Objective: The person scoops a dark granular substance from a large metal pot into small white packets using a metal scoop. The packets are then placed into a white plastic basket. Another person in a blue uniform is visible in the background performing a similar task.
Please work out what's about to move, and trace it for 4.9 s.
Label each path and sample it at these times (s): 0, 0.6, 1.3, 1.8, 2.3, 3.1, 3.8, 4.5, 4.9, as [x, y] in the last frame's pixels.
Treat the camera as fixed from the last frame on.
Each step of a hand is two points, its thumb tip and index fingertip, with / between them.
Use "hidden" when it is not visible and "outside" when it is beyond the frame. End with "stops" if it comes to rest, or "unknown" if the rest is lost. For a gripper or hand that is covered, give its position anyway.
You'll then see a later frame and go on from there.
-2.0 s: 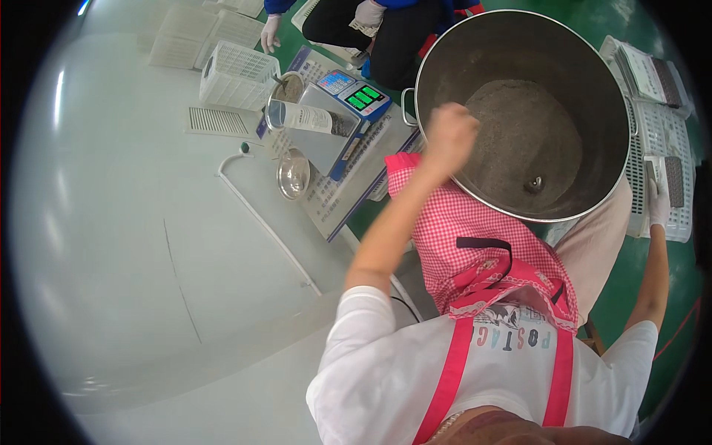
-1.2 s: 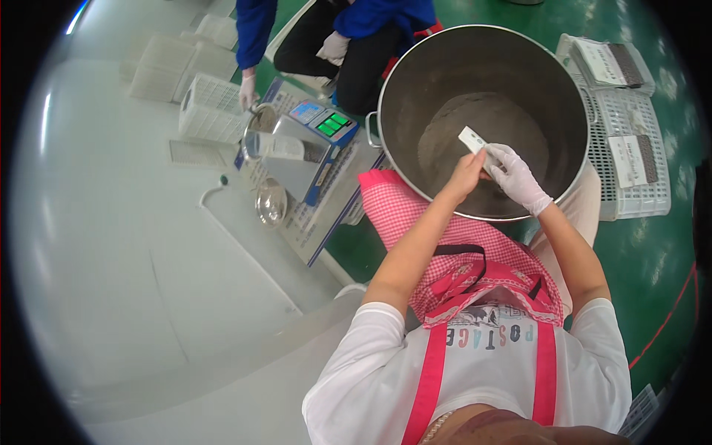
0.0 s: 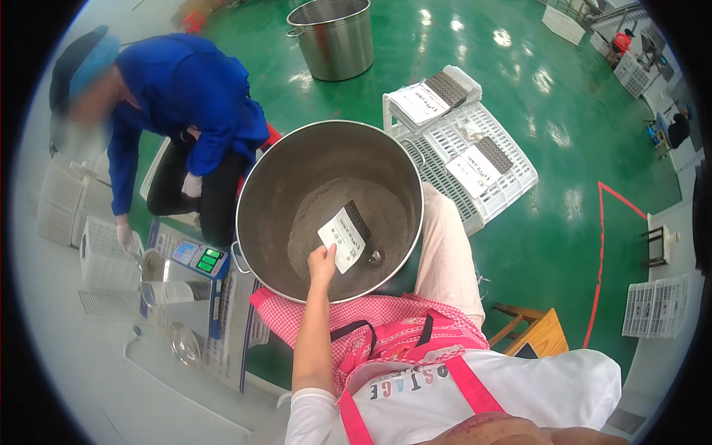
white and brown pouch: [345, 236] [338, 247] [352, 246] [350, 251] [336, 242] [344, 250] [345, 245] [311, 229] [337, 224]
left hand: [334, 246]/[332, 256] [332, 252]/[331, 256] [345, 254]/[341, 258] [345, 250]/[346, 252] [339, 238]/[340, 242] [351, 247]/[348, 256] [340, 251]/[337, 251] [349, 250]/[347, 248] [375, 253]/[373, 254]

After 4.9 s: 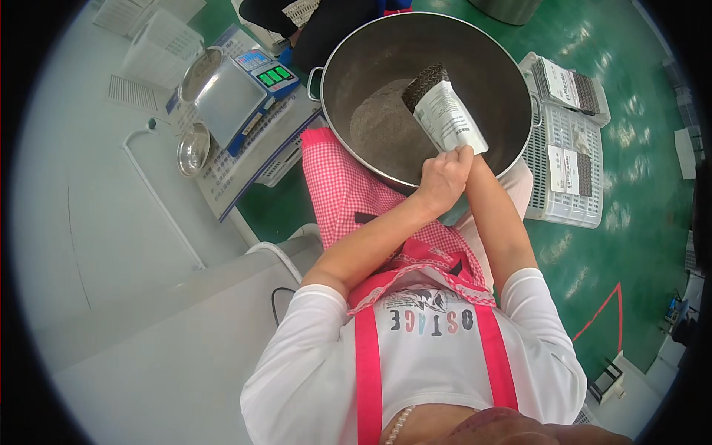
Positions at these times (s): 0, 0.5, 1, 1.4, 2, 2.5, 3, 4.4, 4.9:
white and brown pouch: [444, 111] [454, 125] [445, 156] [465, 129] [433, 120] [427, 126] [404, 61] [408, 88] [430, 107]
metal scoop: [430, 171] [430, 171] [430, 171] [430, 171] [430, 171] [430, 171] [431, 176] [458, 87] [423, 79]
left hand: [462, 161]/[461, 160] [459, 180]/[457, 177] [401, 107]/[403, 119] [383, 90]/[392, 99] [388, 100]/[387, 102] [416, 126]/[421, 124] [392, 78]/[396, 77] [393, 97]/[396, 98] [413, 113]/[415, 115]
right hand: [443, 102]/[426, 94] [452, 108]/[433, 100] [450, 143]/[430, 137] [500, 143]/[479, 132] [467, 142]/[460, 122] [436, 117]/[431, 105] [431, 181]/[444, 189] [494, 87]/[491, 86] [458, 71]/[455, 69]

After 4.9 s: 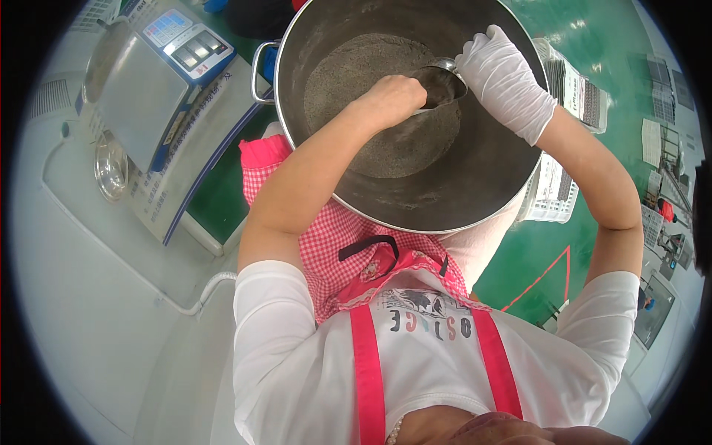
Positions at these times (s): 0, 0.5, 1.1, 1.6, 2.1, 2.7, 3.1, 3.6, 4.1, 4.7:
white and brown pouch: [425, 98] [412, 66] [399, 51] [406, 53] [421, 90] [413, 86] [412, 67] [409, 44] [372, 61] [290, 33]
metal scoop: [441, 82] [463, 49] [354, 97] [465, 61] [443, 63] [458, 65] [489, 36] [415, 147] [421, 171] [421, 171]
left hand: [401, 103]/[403, 105] [388, 82]/[392, 82] [387, 72]/[387, 73] [383, 70]/[389, 70] [398, 90]/[405, 89] [393, 86]/[405, 87] [391, 78]/[398, 79] [388, 63]/[395, 62] [365, 68]/[369, 66] [237, 37]/[230, 36]
right hand: [483, 70]/[479, 66] [508, 55]/[503, 48] [393, 134]/[388, 131] [512, 65]/[507, 56] [499, 54]/[491, 46] [495, 68]/[489, 60] [536, 58]/[529, 44] [421, 149]/[425, 147] [478, 102]/[473, 99] [536, 170]/[536, 165]

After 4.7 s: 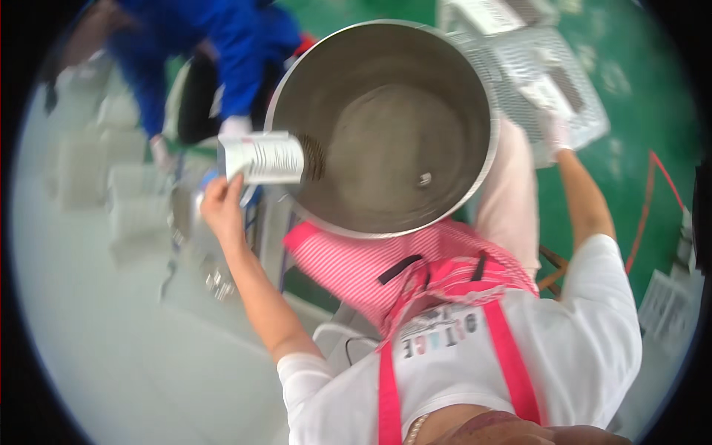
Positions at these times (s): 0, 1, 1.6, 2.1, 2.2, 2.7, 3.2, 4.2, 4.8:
white and brown pouch: [270, 158] [202, 237] [202, 237] [202, 237] [202, 237] [202, 237] hidden hidden hidden
white and brown pouch: [553, 95] [558, 91] [560, 95] [371, 167] [385, 175] [393, 165] [401, 173] [412, 148] [415, 161]
left hand: [239, 180]/[236, 181] [287, 192]/[280, 180] [408, 179]/[409, 176] [384, 162]/[391, 158] [383, 166]/[390, 167] [398, 165]/[398, 169] [387, 174]/[384, 174] [440, 190]/[437, 192] [435, 205]/[431, 202]
right hand: [540, 112]/[540, 107] [566, 91]/[570, 90] [577, 104]/[579, 99] [399, 170]/[390, 155] [400, 167]/[394, 152] [402, 150]/[397, 151] [391, 170]/[394, 172] [381, 133]/[366, 134] [373, 141]/[359, 135]

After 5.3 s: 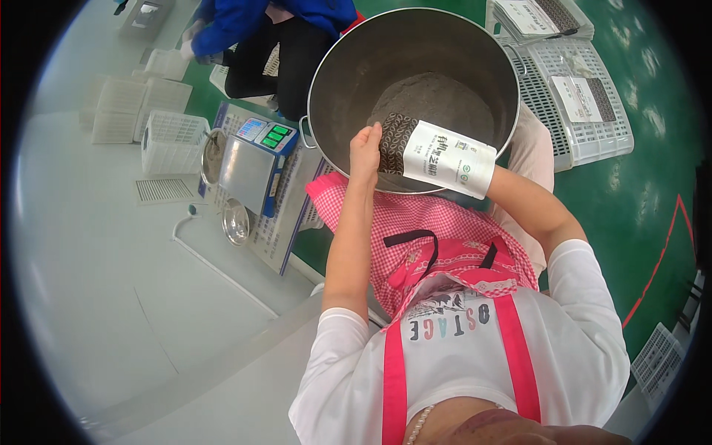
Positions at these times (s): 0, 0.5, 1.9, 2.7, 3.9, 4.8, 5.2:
white and brown pouch: [436, 155] [416, 127] [352, 75] [358, 83] [400, 101] [374, 82] [377, 89]
metal scoop: [434, 167] [434, 167] [454, 137] [442, 176] [379, 62] [447, 180] [424, 73]
left hand: [378, 123]/[384, 133] [372, 122]/[374, 123] [358, 82]/[353, 81] [362, 88]/[358, 88] [392, 113]/[397, 113] [372, 103]/[378, 100] [376, 102]/[382, 102]
right hand: [415, 158]/[399, 149] [441, 140]/[436, 122] [461, 117]/[463, 116] [455, 146]/[451, 148] [403, 38]/[407, 37] [453, 156]/[450, 158] [450, 47]/[444, 47]

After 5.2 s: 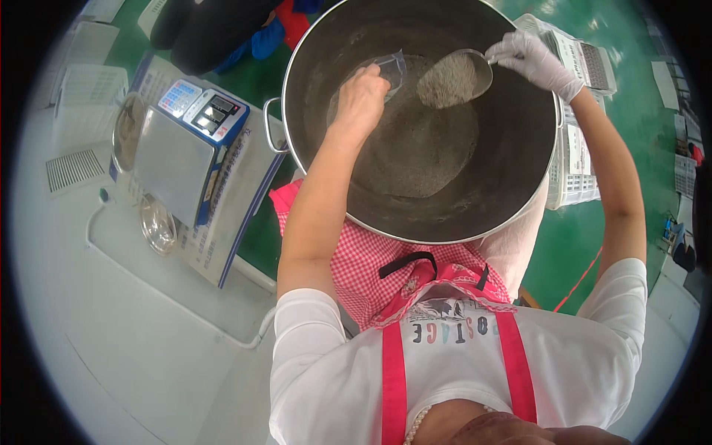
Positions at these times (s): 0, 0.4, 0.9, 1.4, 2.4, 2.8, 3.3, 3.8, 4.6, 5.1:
white and brown pouch: [385, 76] [415, 99] [409, 73] [392, 92] [146, 152] [155, 175] [153, 182] stops
white and brown pouch: [581, 150] [581, 150] [581, 150] [581, 150] [581, 150] [581, 150] [580, 157] [555, 161] [461, 180] [461, 156]
metal scoop: [456, 78] [434, 72] [458, 95] [416, 180] [423, 177] stops
left hand: [378, 92]/[384, 92] [401, 106]/[407, 108] [392, 93]/[397, 93] [381, 108]/[384, 107] [126, 162]/[117, 166] [129, 185]/[119, 184] [429, 164]/[435, 154] [449, 163]/[447, 153] [449, 159]/[447, 161] [458, 152]/[454, 153]
right hand: [500, 63]/[492, 59] [475, 57]/[470, 52] [494, 93]/[493, 91] [420, 187]/[430, 190] [554, 141]/[562, 132] [566, 143]/[569, 137] [566, 147]/[566, 152] unknown

